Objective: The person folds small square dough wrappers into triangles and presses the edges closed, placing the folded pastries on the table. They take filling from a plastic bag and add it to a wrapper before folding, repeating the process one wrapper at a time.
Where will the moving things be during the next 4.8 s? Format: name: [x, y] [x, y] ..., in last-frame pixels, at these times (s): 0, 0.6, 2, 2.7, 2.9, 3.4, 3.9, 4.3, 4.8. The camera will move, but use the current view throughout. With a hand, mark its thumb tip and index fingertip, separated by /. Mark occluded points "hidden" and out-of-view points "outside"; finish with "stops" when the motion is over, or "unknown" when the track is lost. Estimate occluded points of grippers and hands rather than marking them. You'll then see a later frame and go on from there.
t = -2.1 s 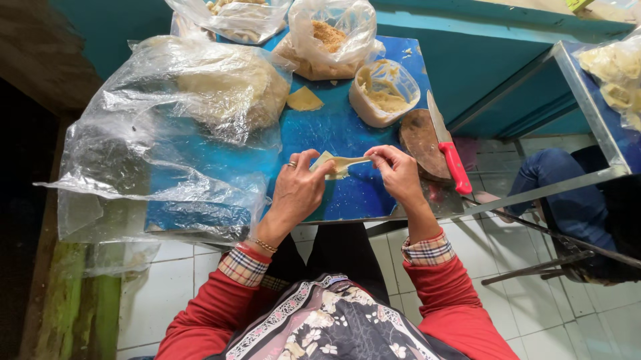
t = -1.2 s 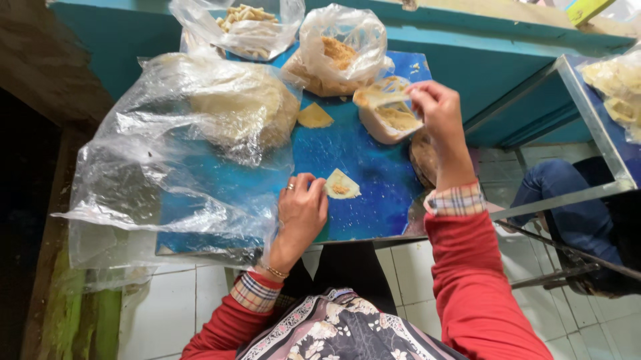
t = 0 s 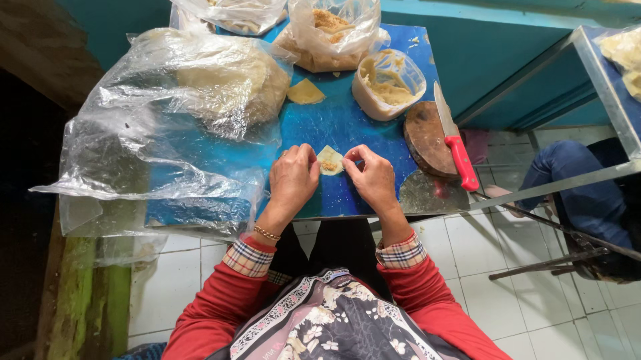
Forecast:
small dough wrapper: [330, 161] [331, 162] [329, 154] [330, 157] [331, 156] [328, 152] [317, 74] hidden hidden
left hand: [317, 163]/[311, 161] [320, 164]/[313, 162] [323, 152]/[320, 149] [326, 155]/[322, 151] [329, 163]/[325, 161] [324, 159]/[325, 153] [316, 165]/[324, 152] [322, 176]/[327, 165] [323, 171]/[327, 161]
right hand: [344, 160]/[348, 159] [347, 162]/[345, 151] [332, 168]/[333, 161] [334, 167]/[335, 164] [332, 160]/[336, 156] [338, 161]/[330, 151] [332, 81]/[324, 68] [292, 3]/outside [314, 104]/[316, 98]

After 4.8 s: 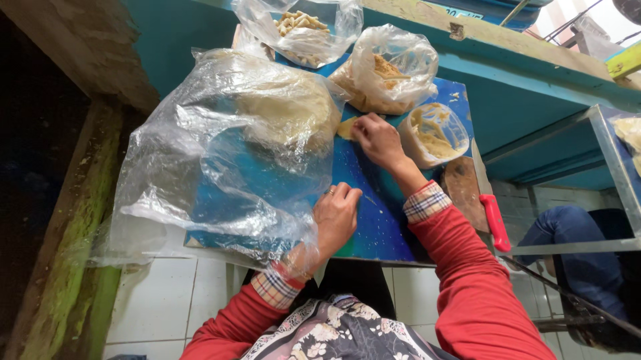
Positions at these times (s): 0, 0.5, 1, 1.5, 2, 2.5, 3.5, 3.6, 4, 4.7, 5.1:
small dough wrapper: [348, 129] [371, 165] [379, 202] [375, 204] [381, 209] [385, 207] [362, 210] [350, 213] [355, 209] [373, 209] [372, 211]
small dough wrapper: hidden hidden hidden hidden hidden hidden [387, 197] [397, 190] [387, 183] hidden hidden
left hand: [353, 203]/[359, 194] [359, 176]/[359, 166] [365, 195]/[365, 192] [367, 199]/[365, 193] [371, 206]/[369, 201] [374, 212]/[371, 208] [338, 207]/[338, 204] [334, 210]/[334, 207] [341, 200]/[341, 201] [367, 207]/[359, 195] [373, 211]/[368, 208]
right hand: [350, 135]/[353, 129] [379, 158]/[375, 156] [373, 205]/[373, 196] [375, 212]/[376, 205] [380, 211]/[379, 205] [383, 210]/[380, 209] [406, 191]/[402, 189] [412, 184]/[409, 182] [404, 176]/[399, 175] [382, 208]/[377, 203] [384, 210]/[378, 206]

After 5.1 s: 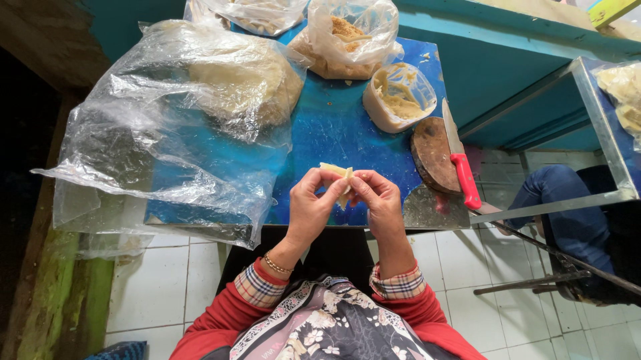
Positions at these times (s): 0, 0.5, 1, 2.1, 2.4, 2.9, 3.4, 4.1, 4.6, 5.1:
small dough wrapper: [337, 178] [315, 175] [317, 182] [322, 182] [323, 178] [318, 189] [318, 191] stops
small dough wrapper: hidden [379, 144] [334, 141] stops
small dough wrapper: hidden hidden hidden hidden hidden [343, 165] [353, 139] [358, 164] [339, 127] [350, 134]
left hand: [343, 181]/[339, 179] [306, 172]/[306, 174] [310, 177]/[310, 178] [318, 172]/[319, 174] [322, 170]/[324, 170] [312, 178]/[321, 171] [309, 180]/[317, 176] stops
right hand: [357, 179]/[351, 176] [398, 142]/[395, 138] [341, 159]/[337, 139] [362, 145]/[355, 139] [342, 172]/[346, 160] [354, 163]/[347, 157] [367, 133]/[357, 127] [363, 167]/[366, 158] [353, 138]/[350, 129] [358, 132]/[356, 126]

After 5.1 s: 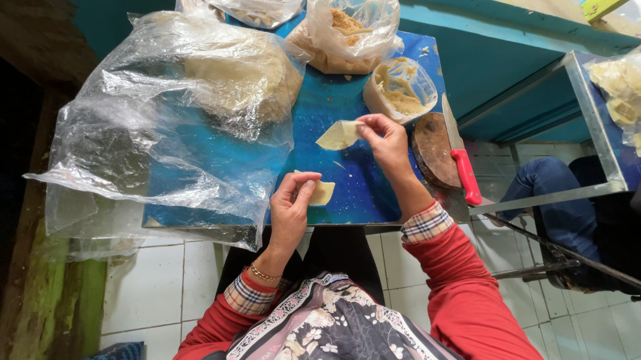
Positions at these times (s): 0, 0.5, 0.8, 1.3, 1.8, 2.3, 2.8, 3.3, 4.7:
small dough wrapper: [320, 192] [320, 189] [320, 180] [334, 176] [352, 184] [339, 188] [314, 185] [315, 186] [336, 180]
small dough wrapper: [350, 131] [333, 153] stops
small dough wrapper: hidden hidden hidden hidden hidden [352, 187] [384, 167] [340, 163] [342, 165]
left hand: [312, 182]/[320, 178] [309, 184]/[311, 166] [314, 177]/[309, 155] [328, 182]/[322, 153] [338, 202]/[335, 161] [327, 179]/[330, 174] [299, 179]/[302, 175] [299, 182]/[301, 177] [327, 184]/[325, 179]
right hand: [356, 129]/[355, 122] [346, 164]/[340, 156] [345, 170]/[349, 162] [338, 191]/[342, 180] [341, 191]/[347, 181] [355, 189]/[351, 184] [390, 163]/[389, 162] [333, 176]/[338, 172] [338, 169]/[338, 163]

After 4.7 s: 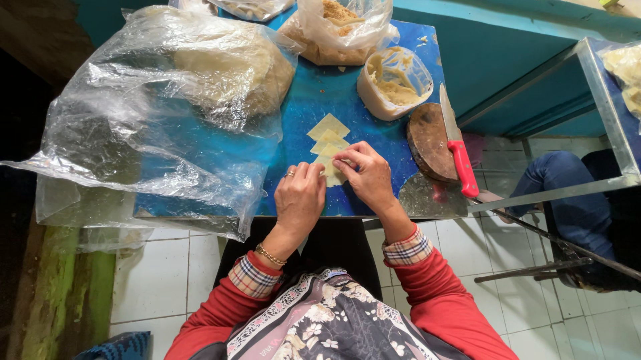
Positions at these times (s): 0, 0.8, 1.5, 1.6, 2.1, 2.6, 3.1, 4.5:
right hand: [335, 163]/[335, 157] [397, 116]/[396, 108] [392, 114]/[398, 102] [391, 113]/[398, 99] [356, 158]/[324, 155] [355, 139]/[322, 138] [361, 121]/[327, 113] [357, 23]/[356, 22]

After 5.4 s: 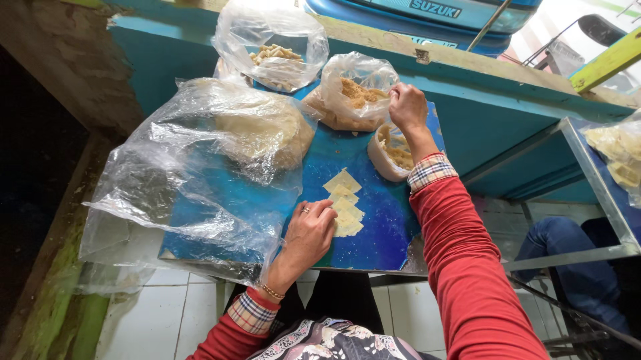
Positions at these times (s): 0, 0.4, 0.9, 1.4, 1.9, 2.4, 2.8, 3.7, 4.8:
small pale plastic spoon: [382, 95] [380, 98] [361, 204] [354, 215] [390, 118] hidden hidden hidden hidden
small dough wrapper: [347, 224] [347, 224] [347, 224] [349, 227] [344, 227] [344, 227] [341, 225] [343, 229] [340, 243]
left hand: [332, 222]/[333, 216] [334, 222]/[334, 216] [323, 218]/[327, 212] [331, 231]/[341, 223] [326, 239]/[325, 234] [330, 240]/[324, 235] [331, 231]/[325, 229] [333, 231]/[336, 229] [329, 234]/[333, 232]
right hand: [393, 89]/[391, 90] [392, 94]/[392, 95] [379, 197]/[375, 197] [370, 211]/[365, 208] [410, 119]/[402, 120] [371, 172]/[372, 170] [352, 230]/[358, 227] [343, 238]/[343, 226] [344, 251]/[344, 248]

